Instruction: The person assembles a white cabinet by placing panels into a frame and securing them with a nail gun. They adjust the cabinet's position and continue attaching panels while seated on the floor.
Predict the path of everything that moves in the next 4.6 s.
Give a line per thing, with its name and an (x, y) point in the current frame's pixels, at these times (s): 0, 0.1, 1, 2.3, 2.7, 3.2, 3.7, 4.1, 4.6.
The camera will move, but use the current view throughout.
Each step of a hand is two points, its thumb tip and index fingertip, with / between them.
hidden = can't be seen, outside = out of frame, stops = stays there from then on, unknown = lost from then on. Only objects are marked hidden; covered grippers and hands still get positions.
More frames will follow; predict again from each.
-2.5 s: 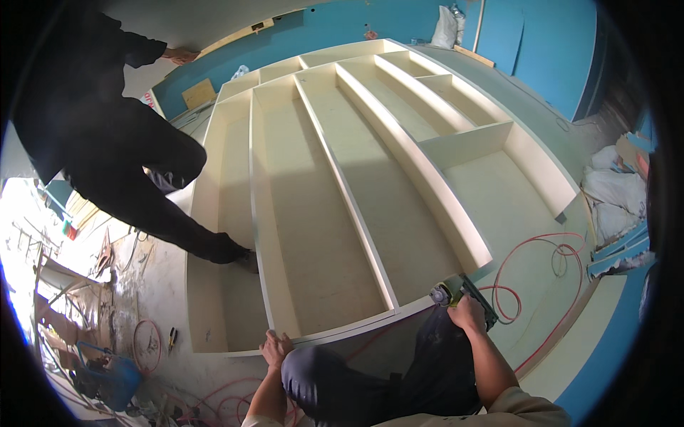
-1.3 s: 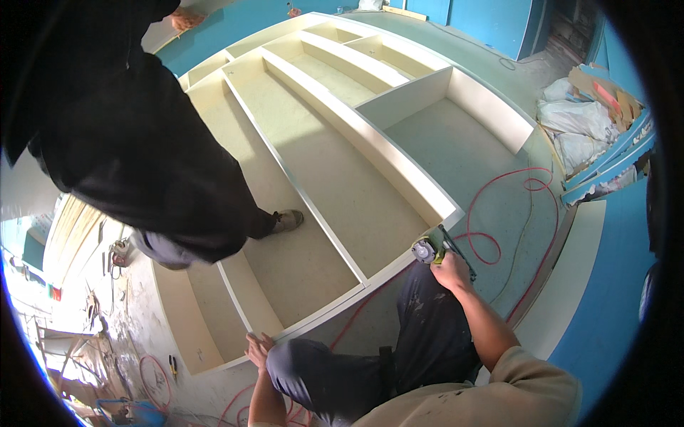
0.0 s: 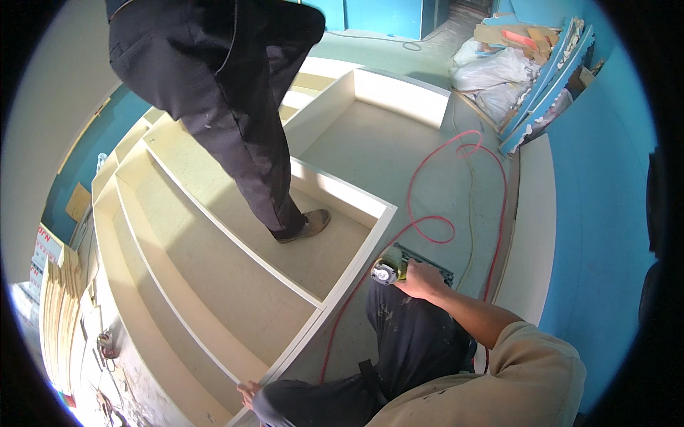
green pneumatic nail gun: (404, 267) (403, 266) (395, 259) (396, 255) (393, 261) (438, 262) (419, 276) (413, 277) (413, 277)
left hand: (251, 384)/(243, 388) (251, 382)/(242, 386) (257, 382)/(259, 385) (260, 378)/(252, 379) (262, 386)/(250, 386) (256, 391)/(243, 394) (254, 390)/(240, 392) (266, 390)/(250, 383) (280, 389)/(260, 382)
right hand: (395, 280)/(412, 269) (396, 279)/(412, 268) (395, 274)/(409, 265) (395, 271)/(406, 263) (393, 275)/(404, 255) (439, 274)/(441, 268) (421, 291)/(424, 277) (388, 284)/(381, 269) (377, 256)/(371, 248)

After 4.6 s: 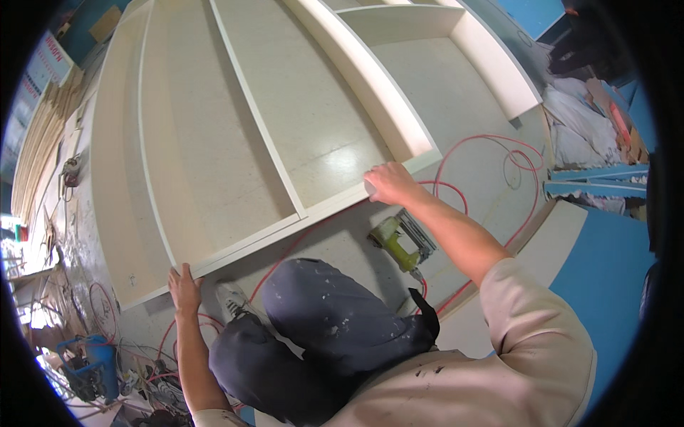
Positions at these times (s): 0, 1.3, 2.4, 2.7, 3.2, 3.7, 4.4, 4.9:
left hand: (201, 283)/(185, 267) (144, 249)/(127, 244) (171, 256)/(174, 267) (180, 264)/(164, 261) (185, 275)/(163, 272) (185, 281)/(162, 272) (189, 279)/(169, 271) (181, 269)/(166, 265)
right hand: (375, 196)/(374, 183) (392, 194)/(380, 183) (395, 198)/(381, 184) (391, 198)/(379, 185) (371, 207)/(361, 195) (372, 205)/(361, 194) (368, 204)/(361, 192) (359, 206)/(357, 194)

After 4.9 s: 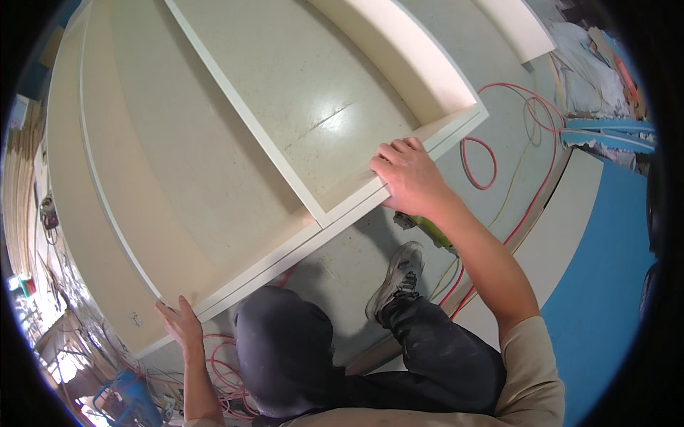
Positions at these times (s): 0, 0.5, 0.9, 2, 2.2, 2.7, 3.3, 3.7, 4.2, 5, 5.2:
green pneumatic nail gun: (425, 226) (425, 226) (425, 226) (425, 226) (425, 226) (425, 226) (425, 226) (425, 226) (425, 226) (427, 206) (428, 223)
left hand: (178, 300)/(161, 297) (208, 282)/(196, 266) (179, 296)/(176, 304) (183, 286)/(177, 288) (180, 294)/(176, 295) (152, 291)/(155, 288) (257, 276)/(240, 251) (309, 251)/(292, 208) (312, 249)/(305, 198) (318, 243)/(313, 201) (318, 245)/(312, 203)
right hand: (385, 188)/(381, 172) (389, 185)/(381, 172) (388, 185)/(383, 172) (384, 189)/(385, 174) (384, 190)/(379, 173) (380, 185)/(375, 172) (384, 192)/(381, 172) (382, 186)/(377, 174) (410, 203)/(418, 168) (423, 235)/(429, 221) (429, 253)/(429, 237)

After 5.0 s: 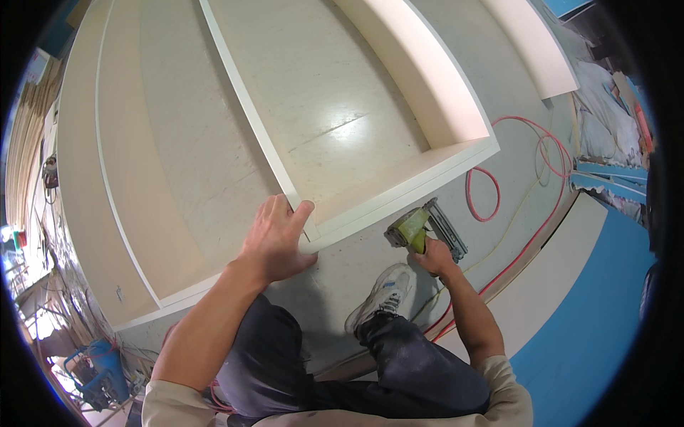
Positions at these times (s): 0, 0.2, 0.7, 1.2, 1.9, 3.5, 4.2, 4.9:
green pneumatic nail gun: (424, 230) (423, 247) (393, 271) (389, 277) (378, 258) (393, 264) (370, 266) (369, 258)
short white wooden panel: (214, 278) (214, 278) (214, 278) (214, 278) (214, 278) (234, 257) (243, 260) (238, 249)
left hand: (308, 253)/(308, 210) (307, 254)/(307, 212) (312, 249)/(319, 203) (301, 248)/(313, 201) (298, 248)/(310, 200) (285, 278)/(291, 234) (298, 275)/(311, 228) (266, 235)/(265, 220)
right hand: (416, 257)/(424, 244) (419, 277)/(421, 261) (406, 288)/(398, 275) (406, 297)/(382, 278) (394, 281)/(366, 262) (404, 271)/(382, 256) (375, 250)/(357, 238) (379, 255)/(355, 243)

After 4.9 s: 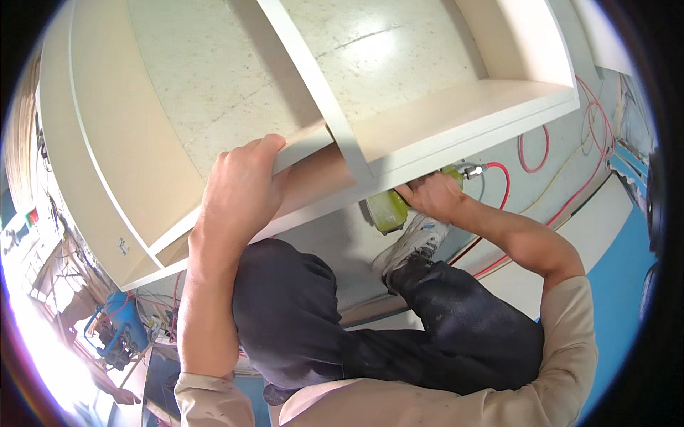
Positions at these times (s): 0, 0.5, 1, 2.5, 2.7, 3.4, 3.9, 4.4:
green pneumatic nail gun: (404, 194) (404, 192) (415, 196) (461, 192) (464, 195) (454, 175) stops
short white wooden panel: (244, 187) (238, 172) (232, 167) (261, 196) (263, 194) (235, 207) stops
left hand: (280, 168)/(279, 147) (278, 153)/(274, 136) (276, 152)/(273, 139) (239, 234)/(235, 212) (244, 231)/(238, 209) (178, 222)/(166, 205) (187, 252)/(173, 245) (186, 264)/(172, 254)
right hand: (414, 191)/(389, 174) (415, 190)/(391, 170) (427, 197)/(404, 178) (456, 193)/(453, 174) (457, 193)/(456, 174) (292, 179)/(307, 175) (361, 114)/(366, 104) (380, 109)/(387, 98)

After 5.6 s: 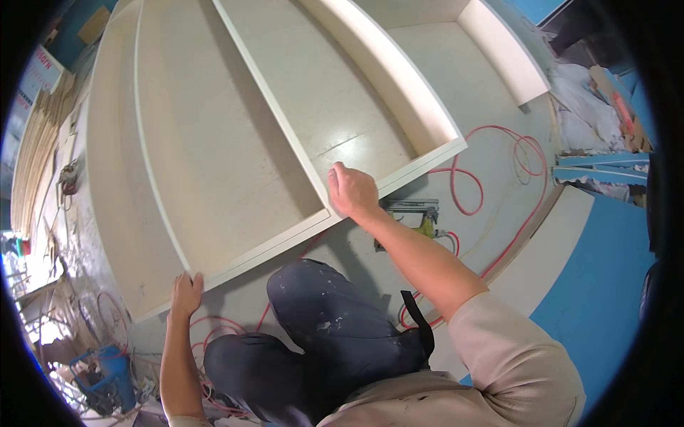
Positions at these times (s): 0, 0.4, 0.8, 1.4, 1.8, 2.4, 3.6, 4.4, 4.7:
green pneumatic nail gun: (408, 222) (408, 222) (408, 222) (408, 222) (408, 222) (416, 219) (270, 294) (253, 307) (254, 307)
short white wooden panel: (262, 246) (262, 246) (262, 246) (262, 246) (278, 241) (258, 250) stops
left hand: (202, 276)/(196, 280) (210, 281)/(198, 274) (222, 293)/(202, 284) (221, 292)/(206, 282) (220, 291)/(204, 283) (216, 290)/(202, 284) (212, 290)/(204, 282) (205, 290)/(202, 281) (206, 290)/(200, 281)
right hand: (332, 174)/(337, 175) (335, 173)/(339, 172) (348, 169)/(351, 168) (220, 282)/(224, 269) (223, 279)/(223, 268) (433, 236)/(432, 223) (304, 326)/(302, 311) (277, 330)/(247, 313) (276, 330)/(248, 313)

